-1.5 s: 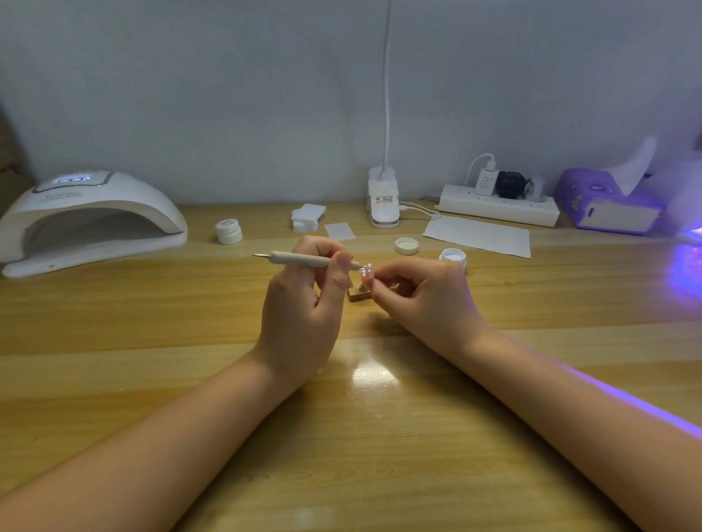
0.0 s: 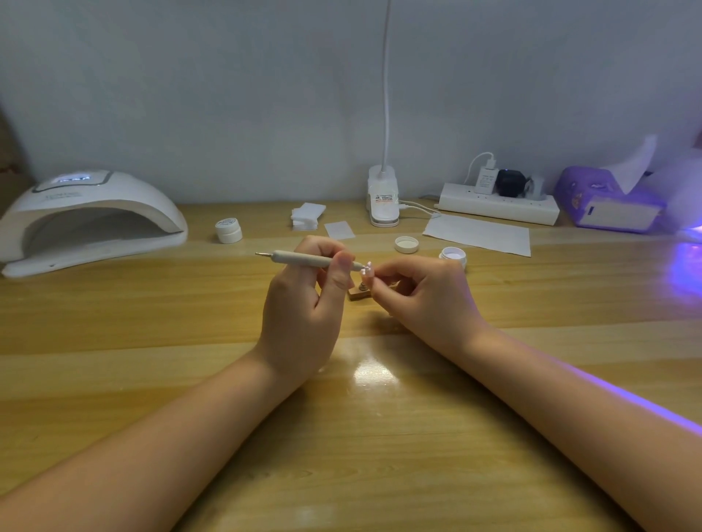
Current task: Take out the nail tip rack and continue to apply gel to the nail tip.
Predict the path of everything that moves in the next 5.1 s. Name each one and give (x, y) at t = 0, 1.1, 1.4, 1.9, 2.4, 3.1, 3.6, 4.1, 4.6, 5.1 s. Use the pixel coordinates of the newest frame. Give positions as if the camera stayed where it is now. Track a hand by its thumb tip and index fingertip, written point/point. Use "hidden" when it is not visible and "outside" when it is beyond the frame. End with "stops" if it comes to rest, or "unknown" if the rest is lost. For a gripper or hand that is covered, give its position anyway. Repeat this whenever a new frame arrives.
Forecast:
white dotting pen: (310, 261) (311, 261) (310, 260) (310, 263) (312, 262) (310, 260) (291, 253) (285, 251) (289, 252) (293, 254)
nail tip on metal holder: (370, 273) (371, 273) (372, 273) (372, 272) (371, 272) (372, 271) (379, 258) (383, 246) (382, 251) (379, 272)
left hand: (345, 248)/(349, 257) (346, 251)/(352, 259) (345, 250)/(351, 259) (348, 252)/(352, 259) (347, 251)/(351, 259) (346, 249)/(348, 259) (323, 237)/(334, 247) (314, 237)/(325, 243) (320, 239)/(329, 247) (324, 242)/(333, 250)
right hand: (370, 275)/(365, 275) (372, 276)/(367, 274) (372, 276)/(367, 274) (371, 276)/(366, 273) (370, 274)/(365, 270) (371, 273)/(368, 274) (376, 263)/(373, 262) (384, 254)/(381, 248) (383, 256)/(378, 256) (381, 269)/(378, 271)

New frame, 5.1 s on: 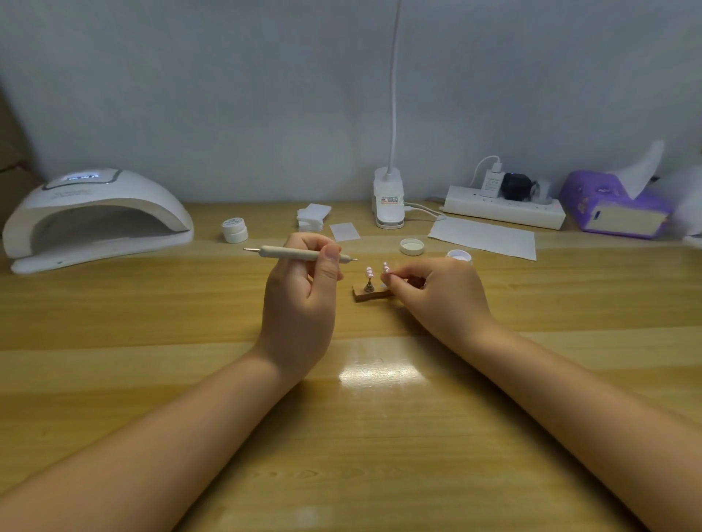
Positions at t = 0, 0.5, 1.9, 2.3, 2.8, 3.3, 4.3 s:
white dotting pen: (301, 255) (298, 253) (301, 251) (310, 221) (319, 225) (292, 203) (286, 216)
open white gel jar: (458, 256) (458, 256) (457, 252) (397, 240) (377, 249) (379, 251) (367, 261)
left hand: (332, 243)/(341, 251) (328, 244)/(337, 252) (333, 239)/(343, 248) (344, 212)/(353, 218) (353, 219)/(357, 229) (322, 194)/(337, 208) (304, 190)/(313, 226)
right hand: (387, 271)/(383, 273) (382, 282)/(394, 287) (443, 257)/(473, 212) (384, 257)/(408, 179) (369, 270)/(381, 185) (366, 272)/(383, 186) (348, 282)/(379, 191)

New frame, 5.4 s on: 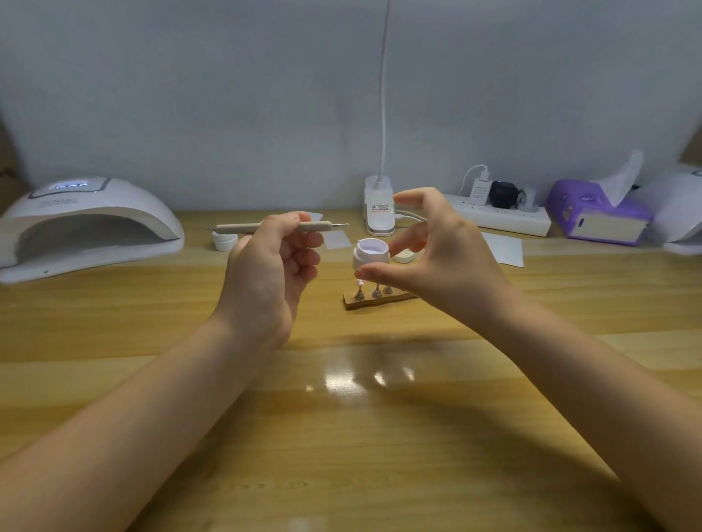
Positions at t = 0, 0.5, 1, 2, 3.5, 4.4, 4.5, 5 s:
white dotting pen: (274, 228) (275, 231) (277, 240) (283, 253) (307, 273) (316, 282) stops
open white gel jar: (372, 255) (428, 242) (452, 264) stops
nail tip on metal holder: (388, 290) (388, 290) (388, 290) (388, 290) (383, 269) (373, 278) stops
left hand: (294, 218)/(312, 219) (298, 230)/(323, 221) (301, 239)/(323, 228) (309, 241)/(327, 247) (345, 266)/(348, 256) (354, 270)/(358, 269) stops
right hand: (352, 272)/(392, 194) (415, 251)/(445, 200) (439, 270)/(468, 232) (391, 279)/(394, 283) (383, 275)/(378, 273) (375, 277)/(372, 278) stops

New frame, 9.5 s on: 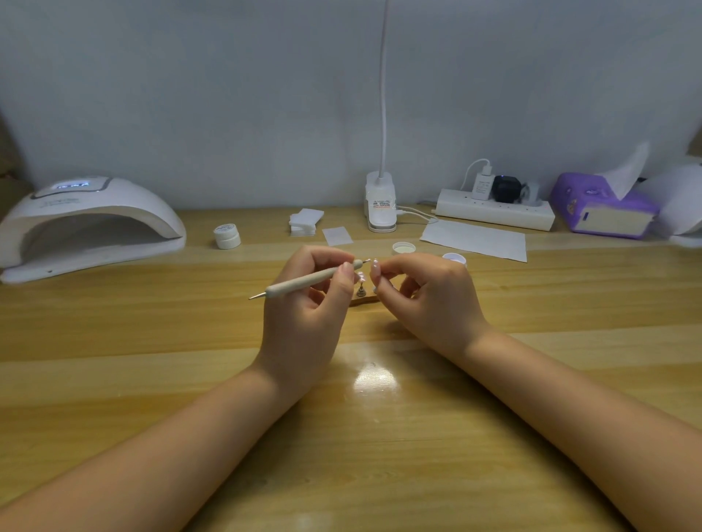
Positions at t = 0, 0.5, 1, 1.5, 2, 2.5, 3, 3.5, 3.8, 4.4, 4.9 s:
white dotting pen: (310, 279) (313, 280) (309, 278) (306, 277) (307, 277) (303, 276) (304, 277) (292, 217) (315, 211) (288, 194) (278, 205)
open white gel jar: (454, 259) (454, 259) (454, 259) (454, 259) (454, 259) (454, 259) (453, 267) (403, 235) (378, 241) (370, 241) (370, 256)
nail tip on metal holder: (375, 271) (376, 270) (379, 266) (389, 263) (390, 277) (390, 281) (390, 281) (390, 281) (390, 281) hidden hidden
left hand: (350, 264)/(356, 258) (355, 269)/(361, 266) (348, 265)/(355, 261) (343, 264)/(348, 258) (346, 264)/(351, 261) (341, 264)/(348, 259) (344, 265)/(350, 260) (345, 208)/(350, 208) (359, 216)/(363, 220) (329, 187)/(334, 211) (307, 189)/(310, 204)
right hand: (377, 271)/(374, 271) (377, 271)/(372, 270) (380, 266)/(377, 267) (385, 265)/(384, 267) (388, 275)/(388, 281) (429, 242)/(437, 225) (442, 273)/(471, 223) (392, 253)/(413, 183) (370, 266)/(384, 186) (359, 262)/(376, 182) (356, 277)/(379, 205)

